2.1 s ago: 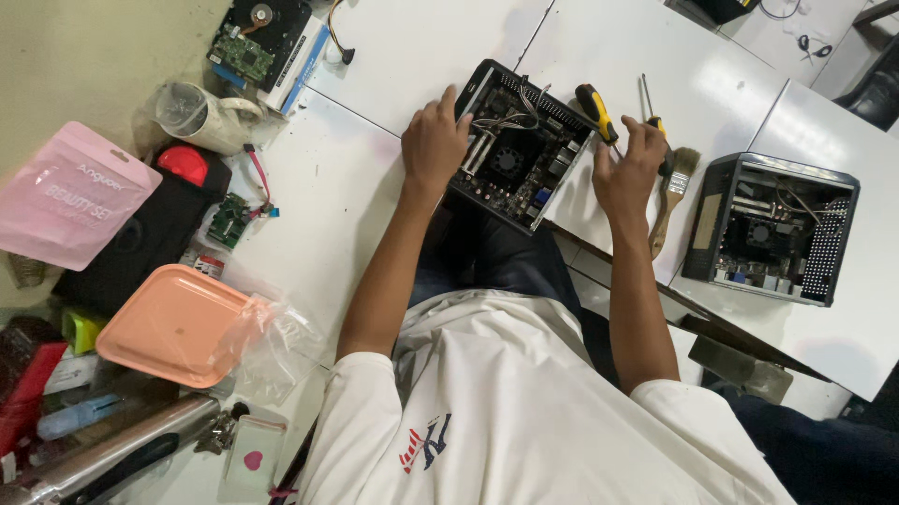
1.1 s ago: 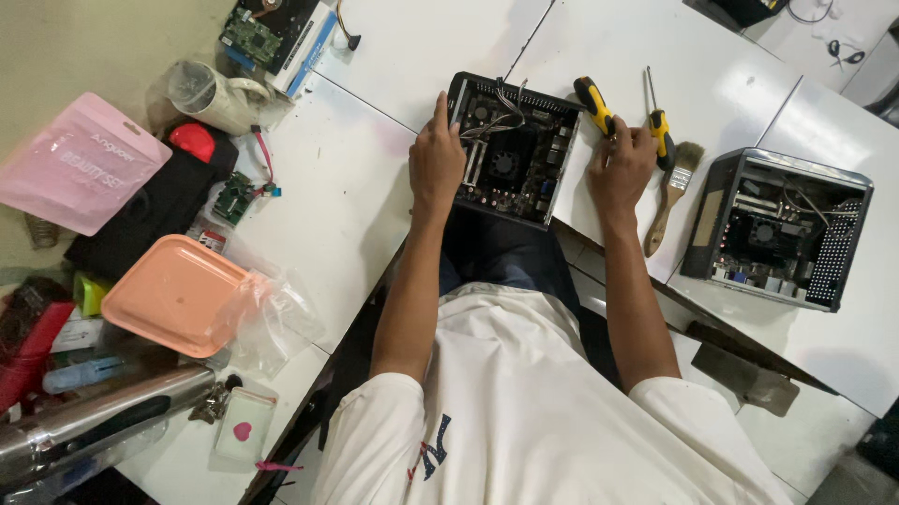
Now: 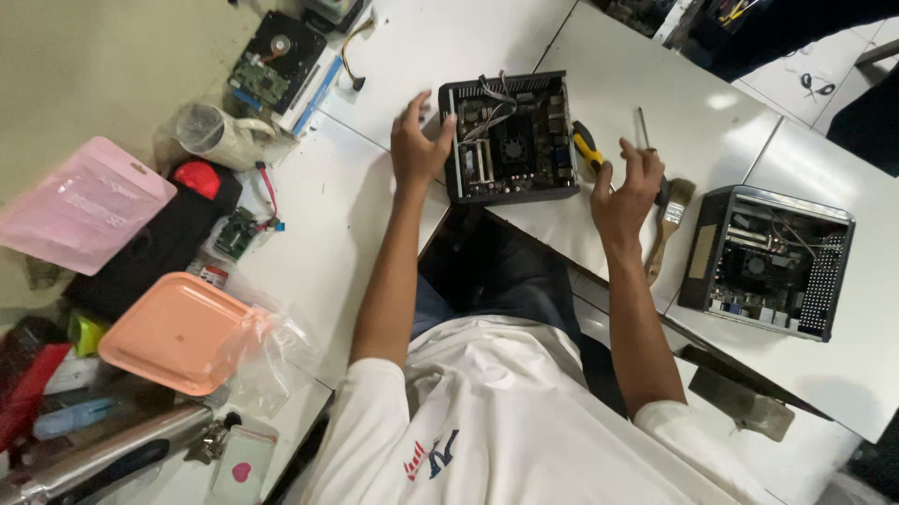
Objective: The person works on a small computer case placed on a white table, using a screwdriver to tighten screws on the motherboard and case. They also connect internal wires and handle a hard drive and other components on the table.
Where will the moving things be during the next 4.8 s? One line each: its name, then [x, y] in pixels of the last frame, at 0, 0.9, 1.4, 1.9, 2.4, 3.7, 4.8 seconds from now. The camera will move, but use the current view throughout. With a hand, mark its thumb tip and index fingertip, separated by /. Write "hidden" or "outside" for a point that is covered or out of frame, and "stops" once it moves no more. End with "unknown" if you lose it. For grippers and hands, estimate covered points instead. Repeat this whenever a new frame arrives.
thin gray internal wires: [496, 109] [486, 121] [476, 108] [474, 102] [468, 103] [487, 118] [480, 114]
left hand: [454, 116]/[432, 85] [448, 120]/[442, 88] [472, 98]/[468, 78] [465, 98]/[465, 87] [458, 92]/[460, 79] [449, 92]/[452, 75] [449, 90]/[455, 74]
right hand: [608, 161]/[617, 138] [477, 100]/[477, 95] [478, 99]/[476, 95] [472, 98]/[469, 90] [468, 97]/[465, 90] [486, 107]/[484, 108] [480, 96]/[483, 107]

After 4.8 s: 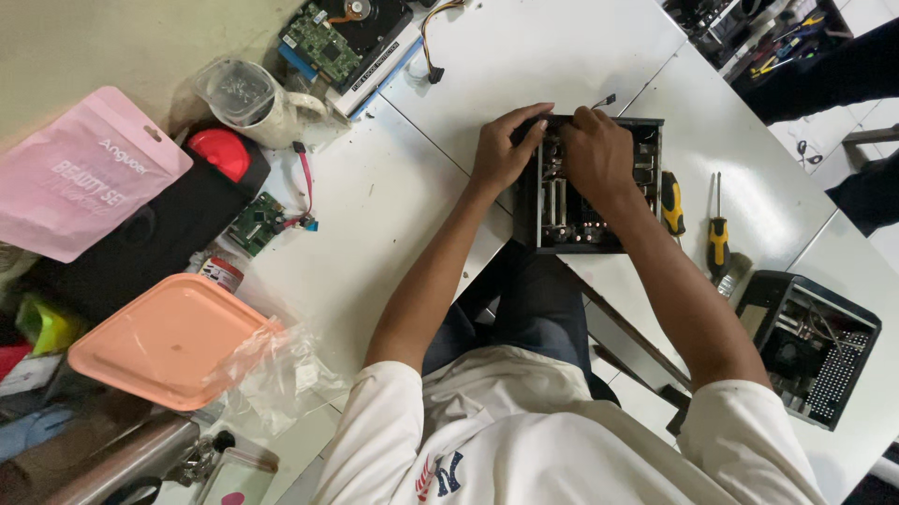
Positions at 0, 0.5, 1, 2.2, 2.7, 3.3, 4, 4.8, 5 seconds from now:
left hand: [544, 119]/[552, 102] [542, 118]/[552, 100] [542, 122]/[550, 109] [542, 122]/[550, 111] [549, 129]/[556, 111] [553, 141]/[559, 133] [542, 134]/[549, 113] [539, 132]/[542, 114] [540, 133]/[541, 115]
right hand: [566, 129]/[567, 141] [558, 136]/[559, 144] [584, 132]/[576, 120] [570, 130]/[573, 140] [564, 134]/[568, 138] [558, 138]/[565, 141] [564, 134]/[569, 134] [562, 144]/[564, 147] [560, 133]/[554, 131]

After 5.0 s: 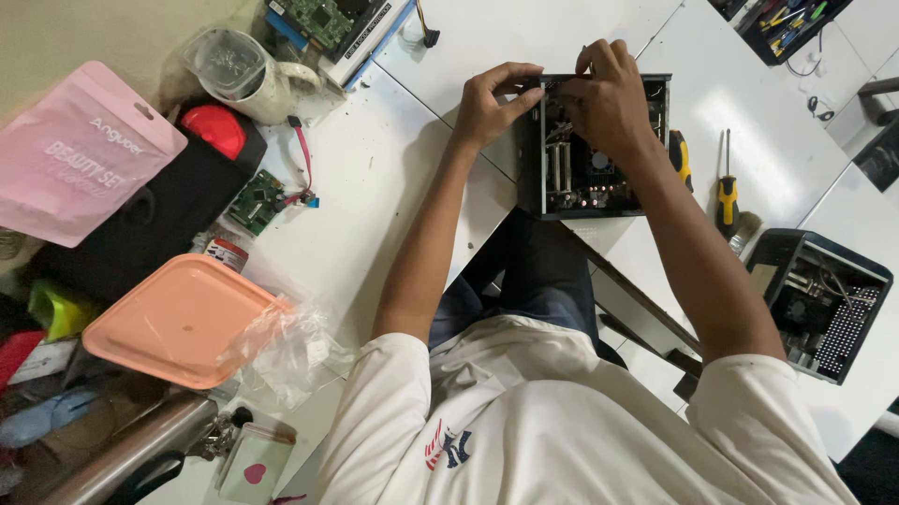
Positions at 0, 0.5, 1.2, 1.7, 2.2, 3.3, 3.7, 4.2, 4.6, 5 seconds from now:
thin gray internal wires: [563, 115] [566, 111] [565, 112] [562, 114] [565, 113] [584, 121] [563, 114] [565, 108] stops
left hand: [542, 92]/[543, 73] [543, 93]/[544, 71] [544, 91]/[544, 71] [545, 91]/[544, 70] [545, 90]/[545, 69] [542, 92]/[543, 71] [542, 90]/[544, 73] [545, 95]/[555, 79] [559, 99]/[560, 89] [560, 98]/[563, 87]
right hand: [563, 92]/[556, 90] [563, 100]/[559, 93] [572, 93]/[572, 98] [567, 92]/[566, 94] [561, 89]/[562, 94] [587, 95]/[592, 84] [562, 89]/[567, 87] [563, 95]/[563, 89] [566, 97]/[567, 90] [572, 90]/[574, 92]

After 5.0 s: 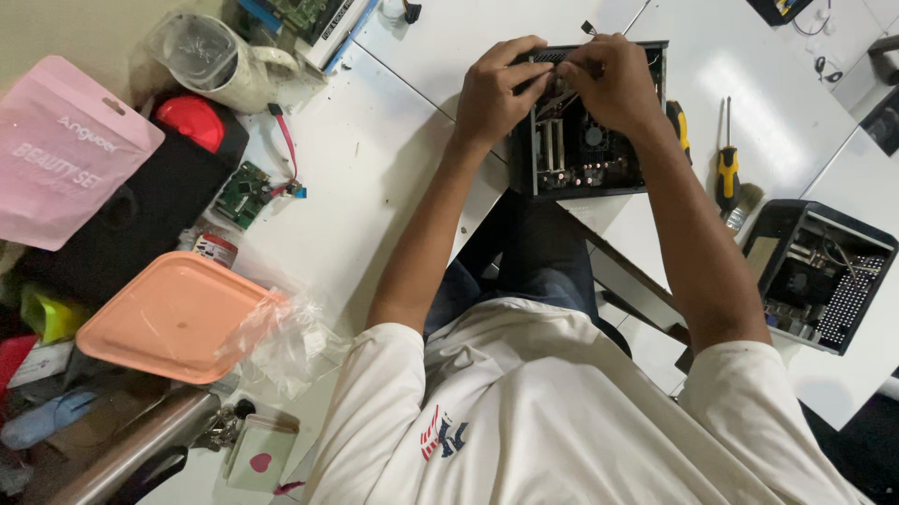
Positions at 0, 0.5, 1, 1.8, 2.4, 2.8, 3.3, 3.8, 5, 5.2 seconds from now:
thin gray internal wires: [559, 83] [553, 81] [558, 96] [557, 101] [556, 98] [554, 97] [551, 94] [557, 95] [550, 94] [546, 96]
left hand: [549, 77]/[551, 65] [548, 75]/[550, 63] [505, 47]/[512, 24] [502, 47]/[514, 32] [524, 61]/[533, 41] [528, 63]/[537, 43] stops
right hand: [561, 68]/[563, 70] [552, 73]/[554, 63] [554, 60]/[567, 75] [551, 60]/[562, 71] [547, 54]/[555, 62] [539, 60]/[551, 62] [541, 67]/[560, 70] [553, 52]/[569, 72] [544, 62]/[565, 72] [546, 62]/[563, 74]

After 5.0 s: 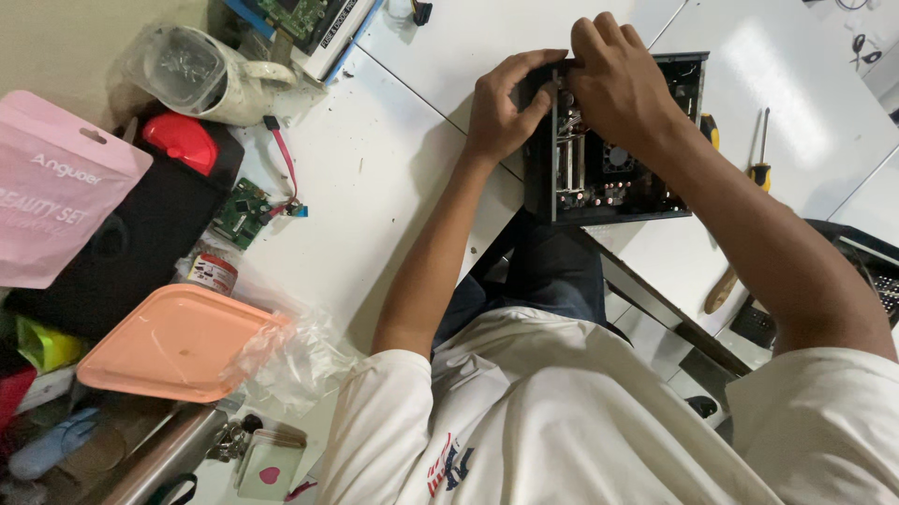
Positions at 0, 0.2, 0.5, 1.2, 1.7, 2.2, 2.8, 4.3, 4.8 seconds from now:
small open black computer case: [620, 139] [617, 139] [619, 137] [619, 143] [616, 145] [619, 145] [603, 141] [554, 122] [576, 104]
thick yellow and black screwdriver: [712, 140] [712, 140] [712, 140] [712, 140] [712, 140] [712, 140] [712, 140] [714, 201] [716, 194]
thin gray internal wires: [570, 105] [574, 110] [592, 110] [652, 127] [664, 140] [628, 145] [787, 162] stops
left hand: [552, 87]/[563, 56] [551, 87]/[563, 55] [554, 85]/[562, 57] [552, 89]/[562, 61] [551, 91]/[563, 65] [556, 87]/[564, 61] [551, 80]/[568, 63] [573, 168]/[587, 77] [578, 135]/[588, 49]
right hand: [566, 76]/[589, 88] [569, 76]/[587, 90] [565, 69]/[586, 86] [576, 81]/[574, 90] [578, 82]/[571, 91] [569, 92]/[569, 90] [664, 82]/[685, 46] [681, 157]/[697, 136] [681, 154]/[694, 134]

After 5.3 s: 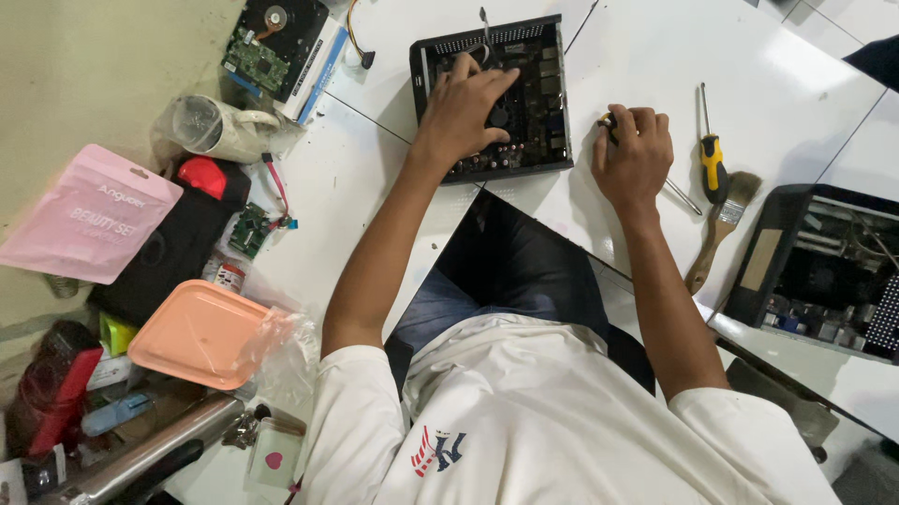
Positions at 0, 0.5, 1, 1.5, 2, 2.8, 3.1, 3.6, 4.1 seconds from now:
left hand: [506, 141]/[515, 69] [510, 136]/[529, 62] [518, 199]/[522, 164] [501, 182]/[496, 166] [503, 180]/[496, 168] stops

